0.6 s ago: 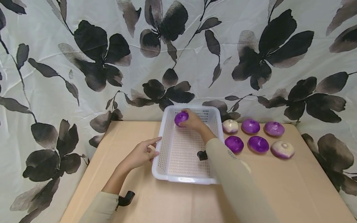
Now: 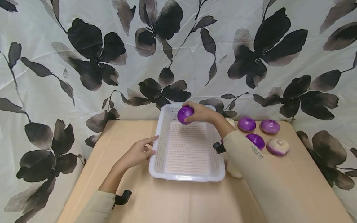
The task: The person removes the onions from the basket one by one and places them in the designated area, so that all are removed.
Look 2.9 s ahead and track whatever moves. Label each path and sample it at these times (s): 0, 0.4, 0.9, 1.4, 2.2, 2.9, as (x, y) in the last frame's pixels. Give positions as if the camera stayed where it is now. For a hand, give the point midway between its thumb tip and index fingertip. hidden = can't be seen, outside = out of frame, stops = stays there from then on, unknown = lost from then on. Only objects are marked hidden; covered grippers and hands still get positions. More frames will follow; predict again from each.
purple onion: (186, 115) (198, 116) (224, 125) (247, 142) (262, 161) (262, 163)
right hand: (183, 114) (195, 115) (221, 124) (246, 142) (260, 159) (260, 161)

